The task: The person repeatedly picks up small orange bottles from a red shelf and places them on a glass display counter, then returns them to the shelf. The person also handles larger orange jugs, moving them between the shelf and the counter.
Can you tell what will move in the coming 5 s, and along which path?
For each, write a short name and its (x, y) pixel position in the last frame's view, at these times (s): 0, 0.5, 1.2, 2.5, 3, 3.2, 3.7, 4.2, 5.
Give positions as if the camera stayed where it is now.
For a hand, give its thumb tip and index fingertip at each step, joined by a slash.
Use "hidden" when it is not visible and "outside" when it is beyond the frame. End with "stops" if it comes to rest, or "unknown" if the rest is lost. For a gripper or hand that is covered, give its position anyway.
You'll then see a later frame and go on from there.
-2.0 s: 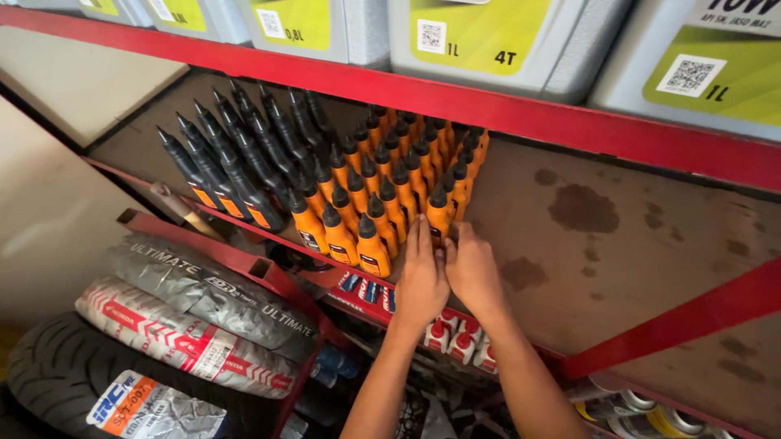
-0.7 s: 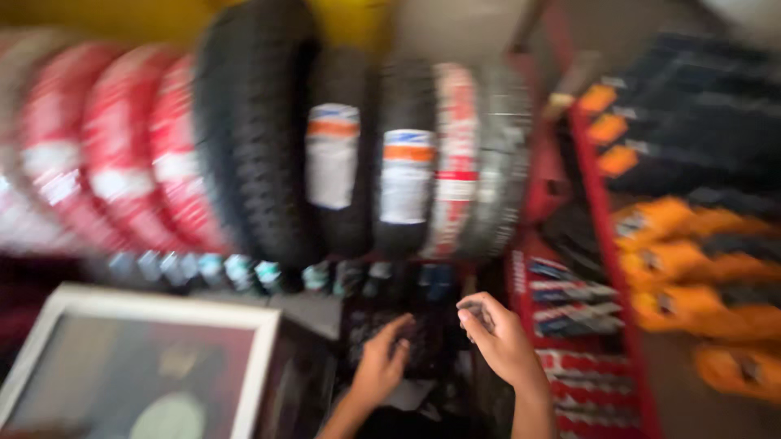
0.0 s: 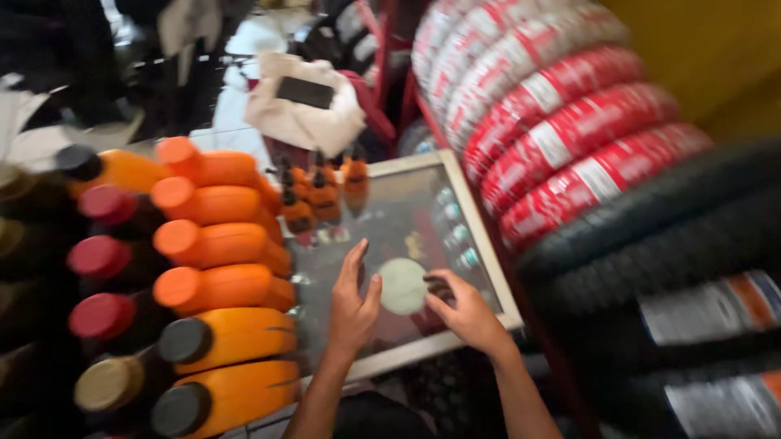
small orange bottle with black nozzle: (355, 183) (346, 158) (455, 244) outside outside outside outside outside outside
left hand: (376, 276)/(363, 241) (364, 245)/(337, 215) (442, 269)/(436, 246) outside outside outside outside outside (407, 283)/(398, 250)
right hand: (427, 297)/(426, 279) (350, 179)/(361, 150) (449, 257)/(449, 241) outside outside outside outside outside (446, 285)/(449, 275)

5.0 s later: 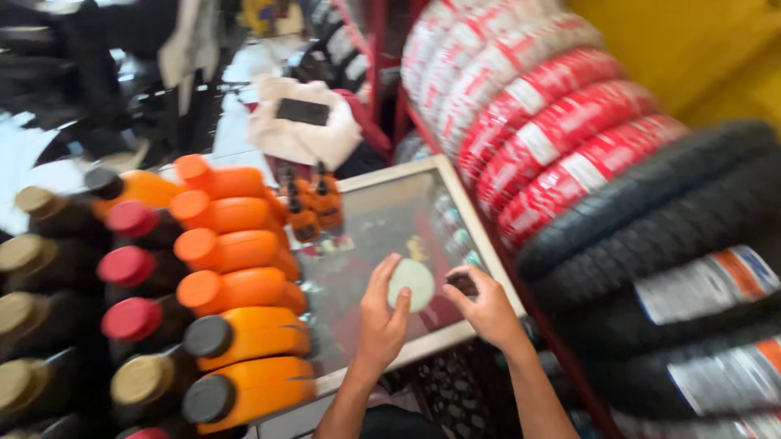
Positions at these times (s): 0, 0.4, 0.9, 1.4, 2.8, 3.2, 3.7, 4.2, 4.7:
small orange bottle with black nozzle: (327, 207) (327, 207) (336, 201) (487, 253) outside outside outside stops
left hand: (406, 288)/(396, 256) (342, 267)/(303, 243) (355, 261)/(319, 236) (479, 286)/(465, 248) outside outside outside (660, 438)/(683, 396) (458, 296)/(441, 259)
right hand: (446, 289)/(448, 278) (334, 223)/(339, 193) (330, 215)/(337, 194) (482, 263)/(489, 243) outside outside outside outside (486, 301)/(493, 282)

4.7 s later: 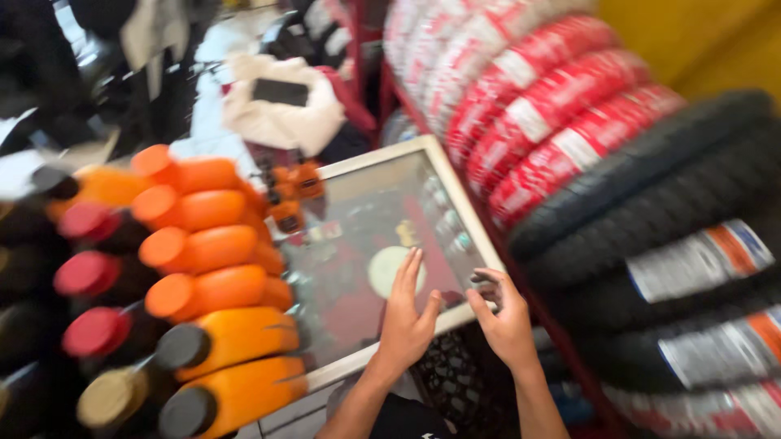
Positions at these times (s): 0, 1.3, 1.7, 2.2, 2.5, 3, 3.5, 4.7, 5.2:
small orange bottle with black nozzle: (306, 180) (388, 196) (588, 303) outside outside outside hidden outside hidden
left hand: (437, 292)/(417, 251) (391, 261)/(361, 227) (564, 341)/(562, 293) outside outside outside outside outside outside
right hand: (469, 293)/(476, 272) (381, 206)/(391, 182) (597, 310)/(609, 295) outside outside outside unknown

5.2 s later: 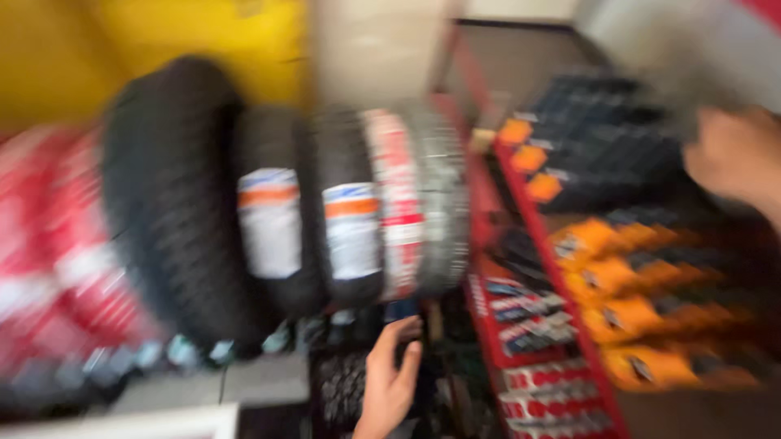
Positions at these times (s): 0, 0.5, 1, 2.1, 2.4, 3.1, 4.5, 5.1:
small orange bottle with black nozzle: outside outside outside outside (321, 388) (658, 217) outside hidden
left hand: (415, 344)/(412, 323) outside outside outside (350, 409)/(296, 382) (398, 400)/(359, 346) (379, 326)/(336, 300) (362, 351)/(318, 318)
right hand: (693, 151)/(707, 133) (282, 380)/(253, 347) outside outside (314, 404)/(316, 371) (702, 239)/(733, 227) outside (721, 165)/(746, 131)

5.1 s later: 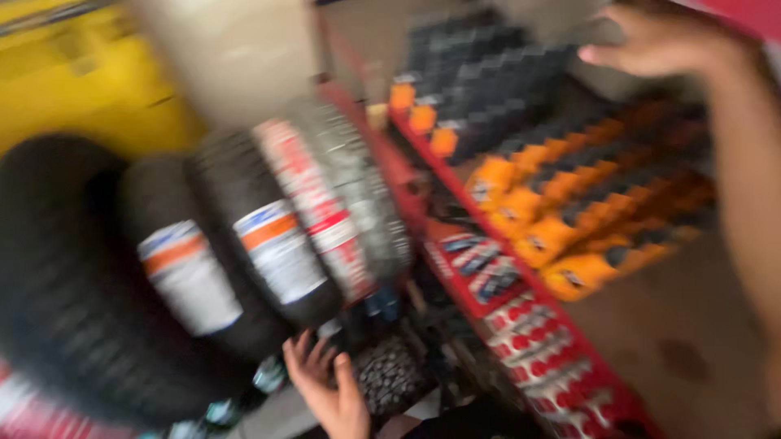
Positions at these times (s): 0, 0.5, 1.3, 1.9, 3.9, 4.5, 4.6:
small orange bottle with black nozzle: hidden hidden outside outside (728, 129) (699, 142) (699, 144)
left hand: (340, 356)/(286, 345) outside outside outside (498, 292)/(477, 245) (511, 287)/(486, 246) (512, 288)/(487, 248)
right hand: (591, 56)/(602, 17) (249, 346)/(176, 324) outside outside (748, 109)/(775, 94) (705, 142)/(708, 129) (707, 143)/(704, 129)

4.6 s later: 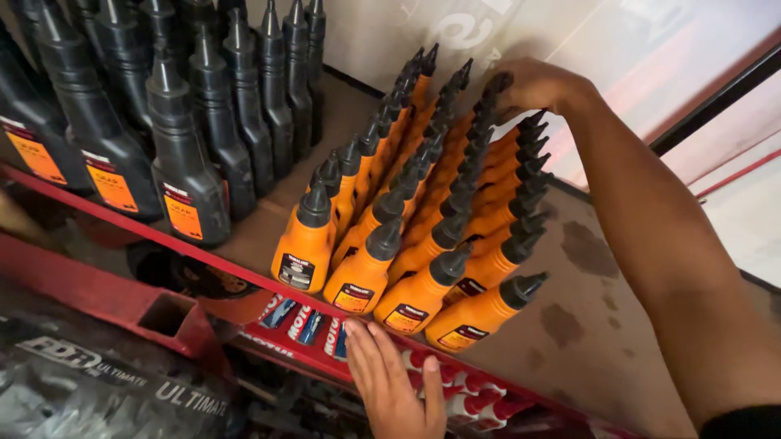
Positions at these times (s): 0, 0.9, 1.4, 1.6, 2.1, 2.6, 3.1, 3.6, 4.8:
small orange bottle with black nozzle: (488, 104) (482, 120) hidden hidden hidden hidden hidden hidden hidden
small orange bottle with black nozzle: hidden hidden hidden hidden hidden hidden hidden outside (445, 397)
left hand: (429, 357)/(371, 324) (425, 378)/(375, 334) outside unknown
right hand: (498, 101)/(484, 88) (518, 79)/(499, 47) (188, 213)/(129, 134) unknown

